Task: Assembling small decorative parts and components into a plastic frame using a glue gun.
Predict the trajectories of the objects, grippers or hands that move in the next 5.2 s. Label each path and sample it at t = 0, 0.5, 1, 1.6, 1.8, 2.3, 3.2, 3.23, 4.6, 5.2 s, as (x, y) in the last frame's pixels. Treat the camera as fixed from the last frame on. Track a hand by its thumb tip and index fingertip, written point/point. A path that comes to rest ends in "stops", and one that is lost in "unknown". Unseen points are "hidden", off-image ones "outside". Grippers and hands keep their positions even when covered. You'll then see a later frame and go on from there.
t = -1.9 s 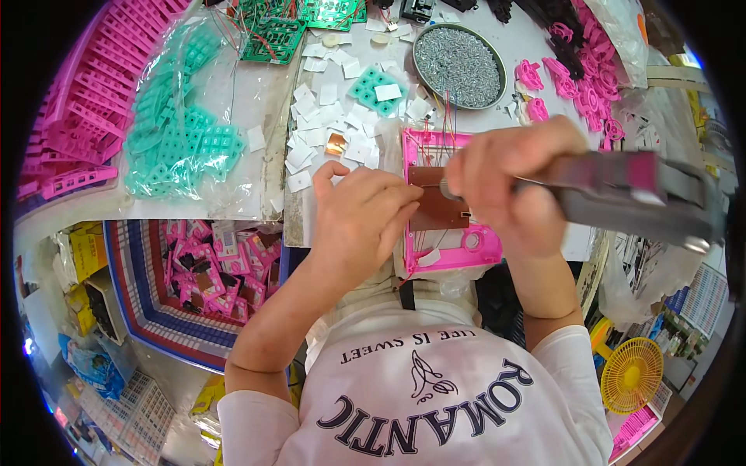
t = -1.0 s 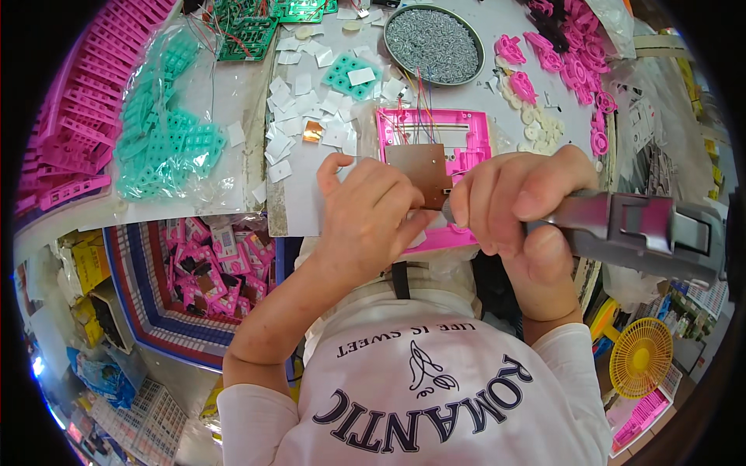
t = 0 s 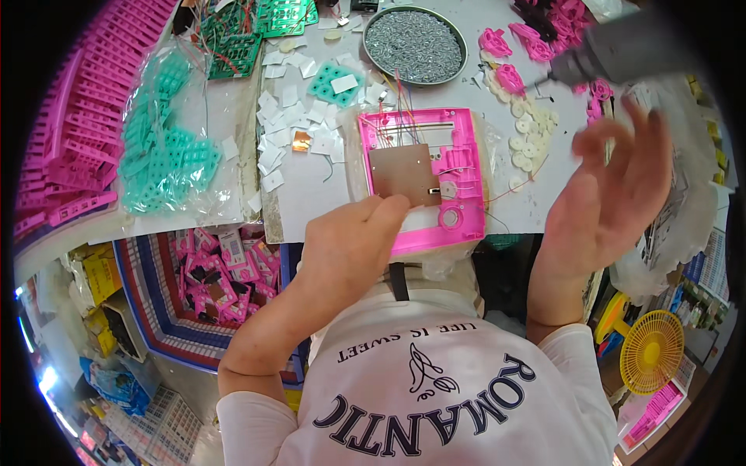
left hand: (395, 221)/(399, 215) (379, 216)/(385, 204) (389, 225)/(390, 215) (377, 236)/(376, 233) (382, 235)/(379, 232) (399, 229)/(402, 228) (398, 216)/(400, 202) (397, 216)/(401, 203) (382, 279)/(377, 272) (374, 190)/(376, 211)
right hand: (577, 164)/(620, 105) (411, 219)/(401, 201) (410, 227)/(408, 207) (406, 230)/(406, 207) (407, 230)/(407, 208) (421, 240)/(416, 218) (417, 244)/(413, 228) (417, 244)/(413, 227) (424, 252)/(410, 232) (426, 253)/(397, 217)

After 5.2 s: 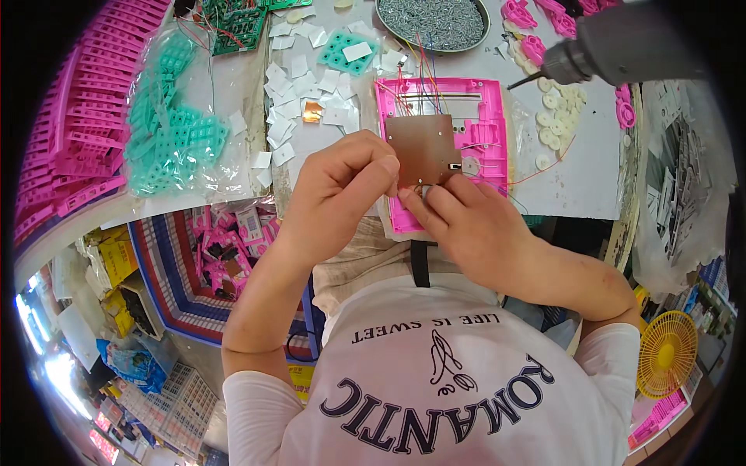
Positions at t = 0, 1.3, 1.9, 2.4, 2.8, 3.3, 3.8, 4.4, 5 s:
left hand: (389, 164)/(391, 186) (393, 230)/(402, 209) (391, 228)/(404, 205) (390, 225)/(398, 205) (454, 266)/(481, 220) (452, 254)/(478, 217) (464, 252)/(486, 221) (369, 95)/(363, 85) (393, 123)/(396, 110)
right hand: (446, 232)/(415, 193) (469, 174)/(461, 161) (481, 234)/(494, 227) (475, 234)/(486, 218) (478, 228)/(484, 208) (506, 235)/(492, 211) (436, 96)/(443, 95) (446, 164)/(435, 153) (443, 166)/(439, 153)

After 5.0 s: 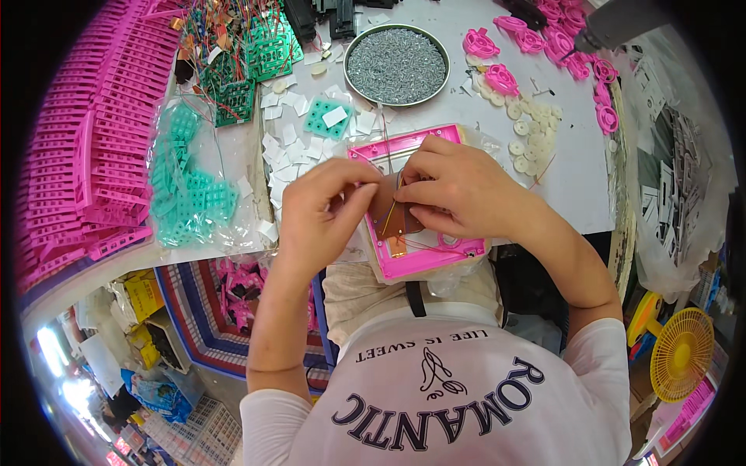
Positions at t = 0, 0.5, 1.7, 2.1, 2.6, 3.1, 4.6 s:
left hand: (368, 182)/(369, 170) (380, 144)/(377, 136) (409, 174)/(408, 169) (402, 150)/(395, 144) (420, 168)/(417, 162) (421, 161)/(419, 159) (417, 168)/(414, 161)
right hand: (420, 212)/(414, 200) (411, 150)/(387, 129) (437, 195)/(436, 186) (440, 177)/(441, 169) (446, 216)/(450, 210) (448, 206)/(453, 198) (438, 183)/(440, 174)

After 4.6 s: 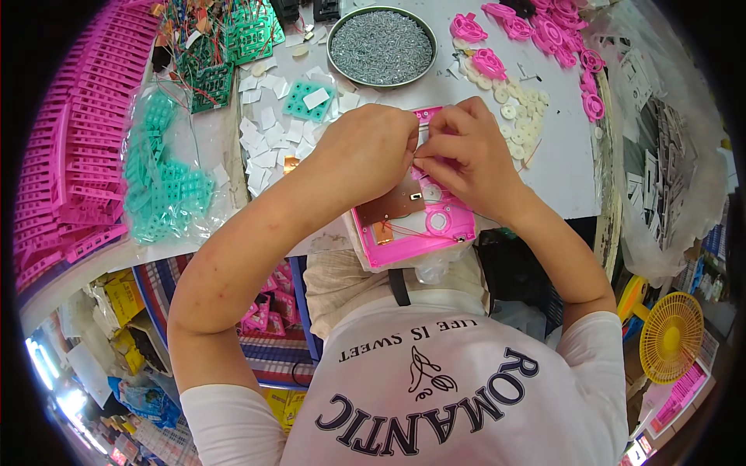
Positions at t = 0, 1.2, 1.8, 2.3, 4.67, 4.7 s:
small switch with thin colored wires: hidden (375, 108) (375, 108) (400, 139) (381, 159) (382, 158)
left hand: (403, 150)/(400, 143) (381, 50)/(371, 43) (387, 43)/(374, 44) (395, 150)/(388, 140) (371, 167)/(369, 162) (371, 167)/(369, 163)
right hand: (425, 165)/(427, 156) (442, 183)/(423, 159) outside (410, 156)/(410, 133) (435, 203)/(411, 128) (447, 206)/(422, 132)

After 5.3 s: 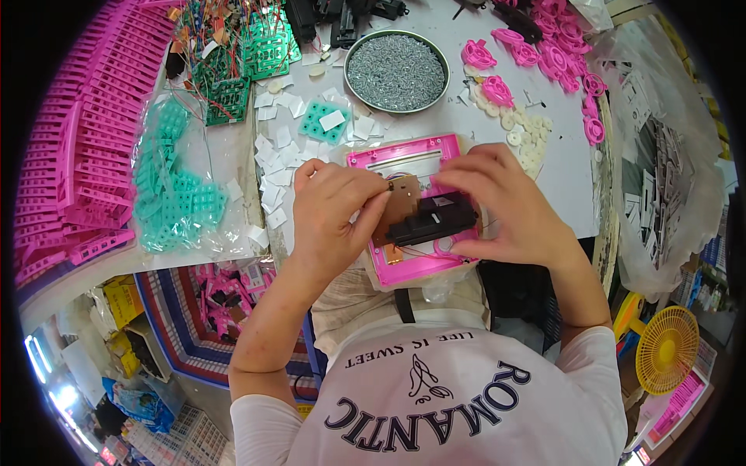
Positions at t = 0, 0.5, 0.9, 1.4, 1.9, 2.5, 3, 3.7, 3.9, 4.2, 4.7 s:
grey electric screwdriver: (618, 9) (618, 9) (618, 9) (618, 9) (618, 9) (618, 9) (618, 9) (532, 9) (513, 13) (557, 20) (626, 230)
black plastic housing module: (434, 219) (417, 218) (409, 202) (407, 208) (403, 207) (402, 212) (405, 207) (413, 198) stops
small switch with thin colored wires: (390, 185) (409, 199) (403, 185) (400, 195) hidden hidden hidden (412, 195) (412, 195) (412, 195) hidden
left hand: (379, 194)/(381, 188) (388, 205)/(399, 193) (380, 195)/(382, 183) (372, 204)/(382, 193) (377, 219)/(384, 201) (388, 204)/(382, 198) (389, 205)/(382, 198) (399, 81)/(391, 75) (412, 78)/(402, 74) (415, 82)/(394, 86) (414, 234)/(416, 220)
right hand: (456, 232)/(446, 187) (438, 238)/(427, 196) (432, 225)/(414, 183) (430, 228)/(412, 191) (429, 225)/(411, 201) (436, 232)/(415, 203) (438, 239)/(414, 207) (493, 153)/(506, 97) unknown

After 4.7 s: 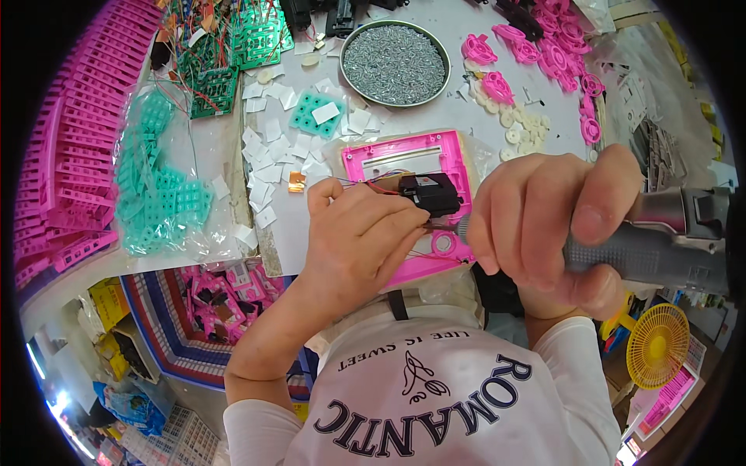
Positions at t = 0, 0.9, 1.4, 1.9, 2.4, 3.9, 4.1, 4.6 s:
grey electric screwdriver: (635, 242) (595, 214) (588, 252) (643, 45) hidden (604, 35) (611, 37) (651, 171)
black plastic housing module: (417, 198) (408, 208) (403, 210) (416, 201) (415, 150) (404, 153) stops
left hand: (414, 235)/(418, 221) (403, 233)/(393, 197) (406, 230)/(396, 201) (408, 228)/(396, 201) (389, 218)/(344, 161) (404, 62)/(396, 64) (401, 51)/(386, 60) (433, 192)/(438, 184)
right hand: (599, 321)/(598, 214) (477, 236)/(469, 156) (406, 263)/(431, 204) (446, 223)/(429, 140) (428, 125)/(437, 143) (490, 58)/outside (491, 50)/outside (620, 202)/(580, 25)

